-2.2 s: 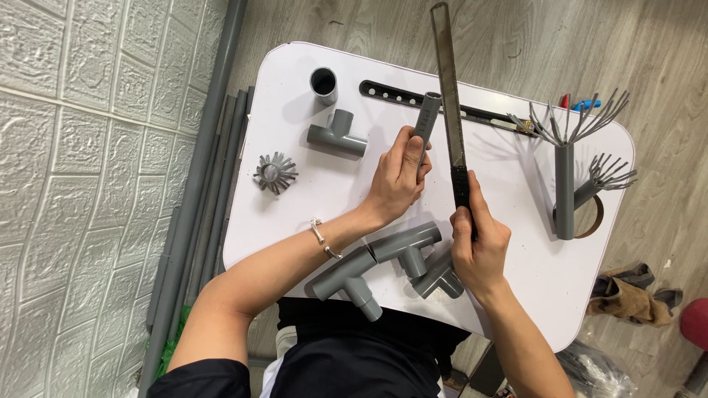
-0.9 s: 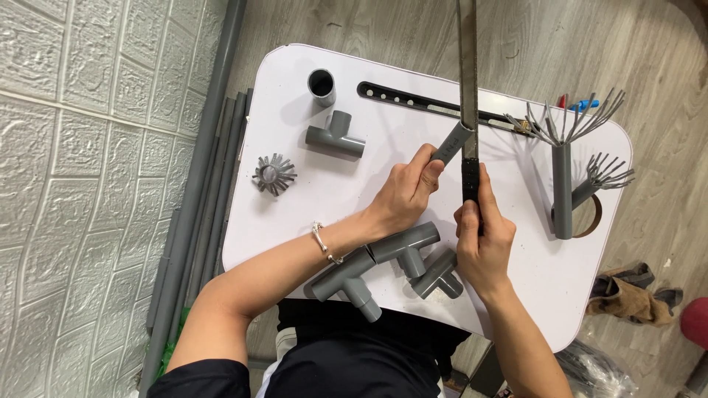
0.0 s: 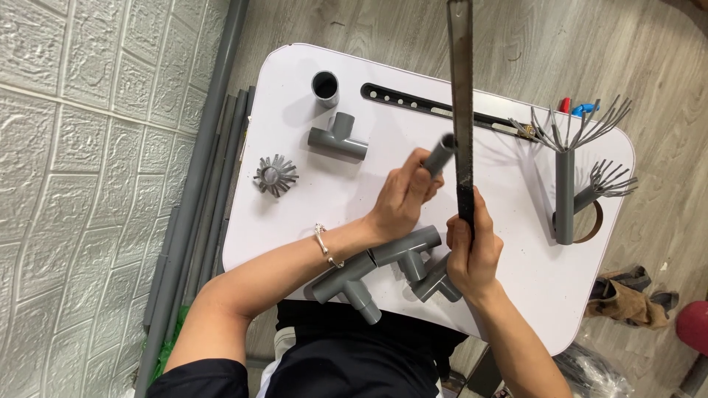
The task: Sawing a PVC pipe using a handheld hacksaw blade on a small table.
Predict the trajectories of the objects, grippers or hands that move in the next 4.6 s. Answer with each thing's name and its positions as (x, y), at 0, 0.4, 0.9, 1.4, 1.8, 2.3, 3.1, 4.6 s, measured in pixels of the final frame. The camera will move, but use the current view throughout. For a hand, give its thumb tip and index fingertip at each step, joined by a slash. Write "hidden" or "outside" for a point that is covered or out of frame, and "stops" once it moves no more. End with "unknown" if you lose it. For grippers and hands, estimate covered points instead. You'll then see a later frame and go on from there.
hacksaw blade with black taped handle: (464, 127) (443, 132) (449, 127) (450, 129) (450, 128) (447, 130) (449, 131) (419, 154)
short gray PVC pipe: (434, 163) (415, 139) (420, 136) (420, 137) (421, 136) (419, 137) (421, 138) (417, 171)
left hand: (422, 167)/(442, 176) (403, 146)/(425, 159) (406, 144)/(427, 157) (407, 144)/(427, 157) (407, 144)/(427, 158) (406, 143)/(426, 158) (408, 146)/(428, 159) (439, 176)/(433, 179)
right hand: (464, 219)/(473, 185) (458, 219)/(464, 183) (460, 215)/(466, 179) (462, 215)/(468, 180) (462, 216)/(468, 180) (461, 216)/(468, 181) (458, 219)/(460, 185) (449, 217)/(445, 190)

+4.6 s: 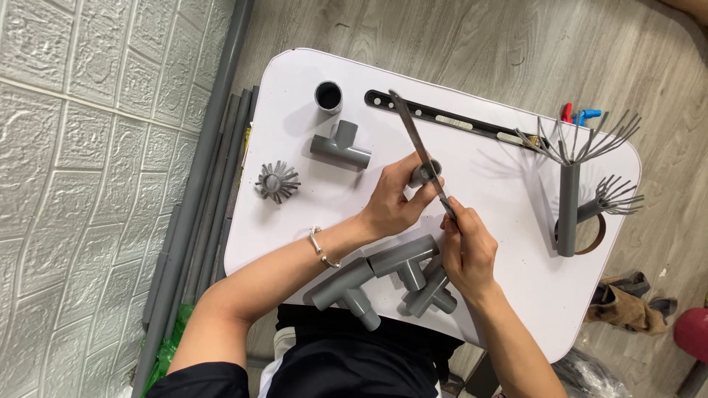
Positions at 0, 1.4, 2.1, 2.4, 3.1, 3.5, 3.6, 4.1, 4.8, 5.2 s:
hacksaw blade with black taped handle: (424, 158) (417, 201) (446, 212) (455, 148) (457, 135) (458, 136) (455, 137) (453, 142) (464, 136) (470, 130)
short gray PVC pipe: (421, 175) (419, 195) (425, 193) (429, 169) (435, 157) (436, 156) (435, 152) (434, 151) (443, 160) (445, 169)
left hand: (443, 181)/(437, 184) (428, 205)/(434, 196) (424, 210)/(433, 202) (421, 178)/(442, 146) (431, 167)/(441, 125) (431, 165)/(441, 127) (429, 164)/(438, 126) (430, 161)/(437, 125) (444, 174)/(450, 142) (444, 174)/(449, 146)
right hand: (451, 221)/(449, 195) (442, 226)/(440, 203) (446, 224)/(445, 200) (452, 219)/(458, 185) (457, 217)/(466, 177) (455, 216)/(466, 175) (453, 216)/(464, 175) (450, 218)/(462, 179) (461, 214)/(477, 173) (463, 212)/(480, 171)

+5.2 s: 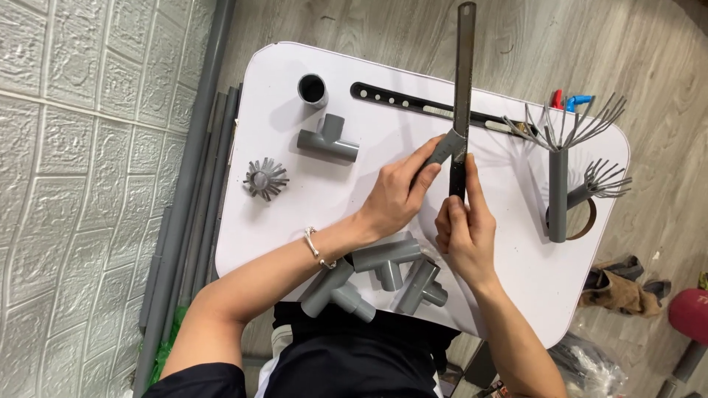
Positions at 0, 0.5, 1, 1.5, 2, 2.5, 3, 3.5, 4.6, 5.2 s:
hacksaw blade with black taped handle: (461, 116) (451, 125) (466, 118) (471, 119) (462, 120) (464, 110) (455, 109) (448, 116) (455, 116) (444, 133)
short gray PVC pipe: (436, 157) (431, 151) (440, 161) (438, 166) (436, 153) (439, 147) (433, 135) (429, 131) (431, 143) (425, 145)
left hand: (435, 162)/(440, 133) (433, 160)/(439, 132) (437, 165)/(444, 136) (448, 174)/(454, 142) (442, 161)/(446, 133) (441, 156)/(441, 129) (437, 146)/(437, 122) (433, 139)/(434, 121) (431, 148)/(448, 120) (426, 151)/(445, 129)
right hand: (457, 200)/(472, 158) (453, 206)/(465, 163) (460, 202)/(475, 159) (465, 200)/(481, 156) (458, 190)/(472, 145) (456, 189)/(471, 148) (444, 197)/(461, 156) (443, 198)/(455, 154) (479, 192)/(470, 159) (479, 193)/(465, 172)

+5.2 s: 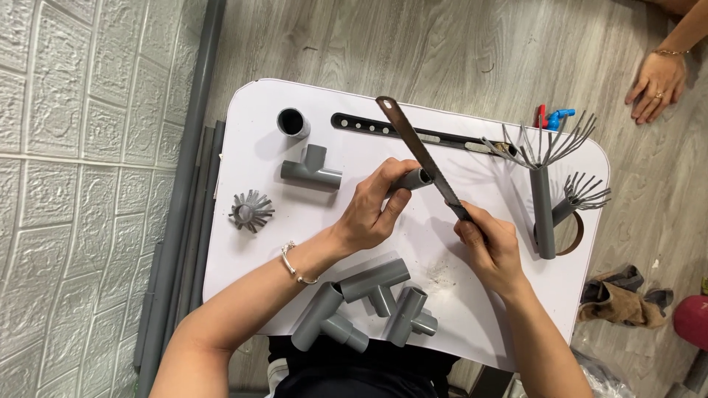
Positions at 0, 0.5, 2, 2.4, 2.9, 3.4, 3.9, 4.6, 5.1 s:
hacksaw blade with black taped handle: (426, 164) (421, 172) (442, 131) (441, 128) (495, 125) (496, 131) (429, 184) (416, 181) (416, 189)
short gray PVC pipe: (406, 180) (404, 184) (423, 178) (422, 175) (417, 172) (415, 187) (417, 195) (410, 192) (406, 187)
left hand: (406, 186)/(424, 164) (405, 190)/(421, 172) (420, 181)/(425, 167) (424, 185)/(427, 170) (419, 180)/(424, 167) (412, 190)/(430, 164) (426, 205)/(432, 180) (419, 197)/(408, 180) (421, 187)/(408, 168)
right hand: (465, 221)/(450, 200) (459, 223)/(446, 201) (446, 211)/(429, 213) (448, 207)/(431, 211) (483, 200)/(461, 198) (490, 209)/(477, 196) (491, 209)/(478, 212) (482, 209)/(471, 207) (475, 214)/(464, 208)

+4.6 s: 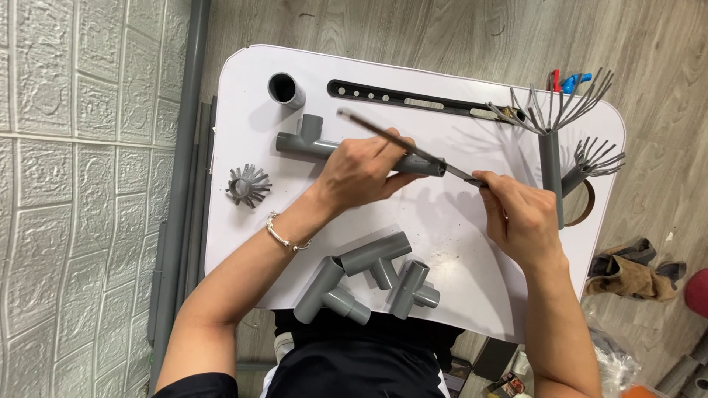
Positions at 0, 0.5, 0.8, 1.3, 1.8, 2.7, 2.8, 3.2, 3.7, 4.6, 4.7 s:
hacksaw blade with black taped handle: (418, 151) (418, 161) (402, 173) (379, 198) (403, 147) (371, 182) (370, 183) (387, 189) (382, 186) (376, 178) (379, 175)
short gray PVC pipe: (412, 164) (407, 158) (405, 165) (396, 179) (402, 152) (391, 175) (391, 178) (389, 177) (391, 179) (391, 174) (393, 173)
gray PVC tee fitting: (308, 144) (308, 144) (308, 144) (308, 144) (308, 144) (322, 139) (324, 141) (329, 142) (325, 148) stops
left hand: (421, 168)/(409, 151) (422, 157)/(409, 138) (422, 162)/(408, 142) (415, 167)/(402, 158) (421, 153)/(396, 136) (415, 158)/(397, 166) (417, 161)/(400, 168) (415, 161)/(404, 168) (415, 161)/(404, 168) (411, 155)/(397, 169) (411, 154)/(398, 169)
right hand: (488, 180)/(476, 177) (480, 185)/(469, 179) (478, 190)/(469, 181) (474, 204)/(459, 192) (484, 185)/(458, 160) (456, 208)/(434, 185) (456, 210)/(433, 188) (449, 217)/(439, 193) (448, 216)/(438, 190) (460, 210)/(435, 190) (459, 208)/(435, 188)

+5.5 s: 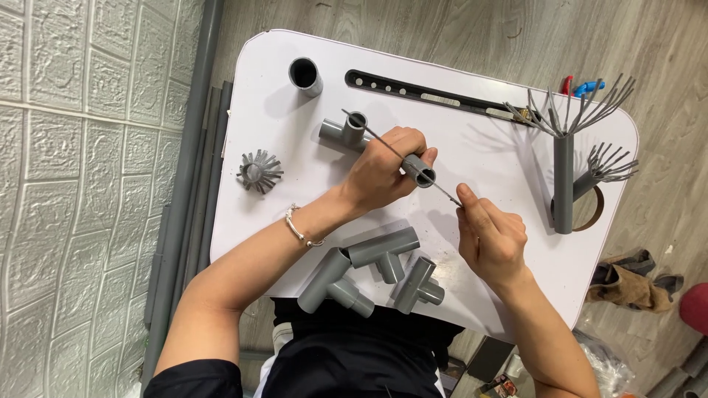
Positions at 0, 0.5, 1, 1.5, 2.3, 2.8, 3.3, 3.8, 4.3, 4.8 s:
hacksaw blade with black taped handle: (407, 161) (456, 125) (476, 106) stops
short gray PVC pipe: (414, 167) (423, 158) (436, 148) (435, 147) (436, 148) (434, 144) (433, 142) (433, 152) stops
gray PVC tee fitting: (347, 134) (347, 134) (347, 134) (347, 134) (347, 134) (336, 136) (335, 138) (337, 149) stops
left hand: (434, 149)/(415, 167) (436, 157)/(430, 150) (444, 155)/(450, 129) (442, 153)/(449, 128) (447, 158)/(444, 133) (460, 175)/(430, 139) (461, 181)/(425, 141) (462, 179)/(424, 152) (463, 178)/(423, 152) (462, 176)/(421, 159)
right hand: (467, 203)/(456, 176) (469, 200)/(471, 162) (468, 197)/(470, 158) (469, 198)/(471, 160) (469, 197)/(471, 160) (467, 190)/(461, 158) (468, 187)/(461, 157) stops

